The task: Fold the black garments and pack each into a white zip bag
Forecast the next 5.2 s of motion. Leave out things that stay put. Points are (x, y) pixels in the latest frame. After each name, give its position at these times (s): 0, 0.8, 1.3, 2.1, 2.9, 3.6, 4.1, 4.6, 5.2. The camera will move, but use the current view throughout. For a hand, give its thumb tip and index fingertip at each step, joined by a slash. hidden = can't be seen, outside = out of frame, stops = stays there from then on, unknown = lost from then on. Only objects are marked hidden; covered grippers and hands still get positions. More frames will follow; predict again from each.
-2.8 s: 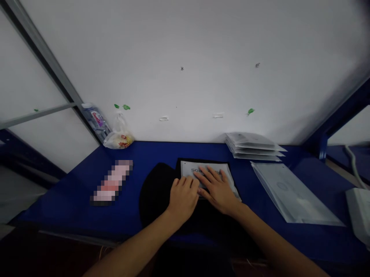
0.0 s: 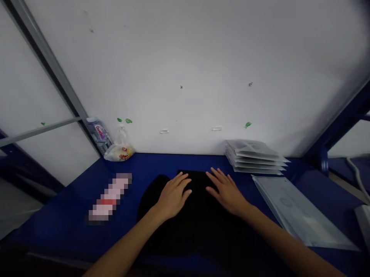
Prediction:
black garment: (195, 212) (196, 210) (196, 214) (196, 215) (198, 202) (196, 203) (207, 200) (204, 202) (198, 204)
left hand: (190, 191)/(192, 181) (178, 172)/(176, 169) (175, 185)/(174, 184) (156, 244)/(158, 235) (160, 194)/(160, 192) (150, 205)/(145, 209) (191, 203)/(192, 205) (177, 206)/(165, 194) (178, 203)/(173, 182)
right hand: (209, 187)/(207, 173) (225, 174)/(224, 167) (233, 183)/(230, 182) (253, 251)/(244, 234) (239, 197)/(237, 196) (200, 233)/(193, 206) unknown

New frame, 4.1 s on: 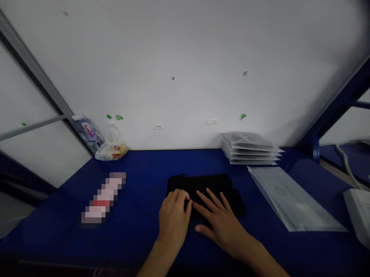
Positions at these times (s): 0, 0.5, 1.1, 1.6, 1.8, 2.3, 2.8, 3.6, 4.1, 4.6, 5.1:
black garment: (204, 195) (201, 197) (195, 199) (202, 198) (202, 197) (199, 200) (202, 207) (199, 208) (205, 195) (204, 185) (201, 177)
white zip bag with logo: (288, 199) (288, 199) (288, 199) (288, 199) (288, 199) (288, 199) (264, 192) (184, 164) (183, 164) (182, 167) (182, 170)
left hand: (188, 199)/(189, 201) (174, 203)/(161, 191) (175, 200)/(169, 180) (204, 212)/(216, 205) (209, 216)/(223, 211) (224, 229)/(218, 190) (222, 225)/(219, 195) (174, 178)/(179, 170) (175, 180)/(182, 168) (178, 187)/(190, 166) (183, 196)/(197, 171)

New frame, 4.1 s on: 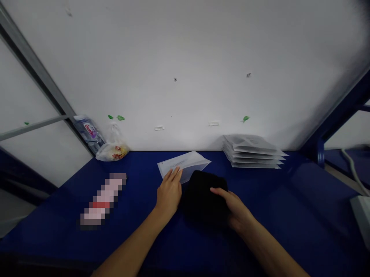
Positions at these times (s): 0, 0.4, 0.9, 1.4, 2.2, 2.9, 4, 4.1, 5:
black garment: (206, 199) (205, 188) (201, 180) (196, 182) (194, 183) hidden hidden hidden hidden
white zip bag with logo: (184, 166) (183, 169) (182, 173) (189, 176) (189, 179) (200, 189) (201, 193) (202, 194) (200, 192)
left hand: (176, 182)/(183, 170) (179, 190)/(191, 169) (183, 199)/(198, 174) (181, 199)/(198, 173) (191, 188)/(198, 189) (203, 201)/(203, 205) (173, 209)/(179, 213) (172, 207)/(179, 212) (192, 191)/(185, 173)
right hand: (211, 187)/(210, 187) (209, 177)/(210, 175) (201, 173)/(202, 169) (200, 168)/(196, 166) (201, 175)/(188, 177) (215, 201)/(217, 215) (218, 212)/(210, 211) (228, 212)/(222, 212) (199, 214)/(194, 185)

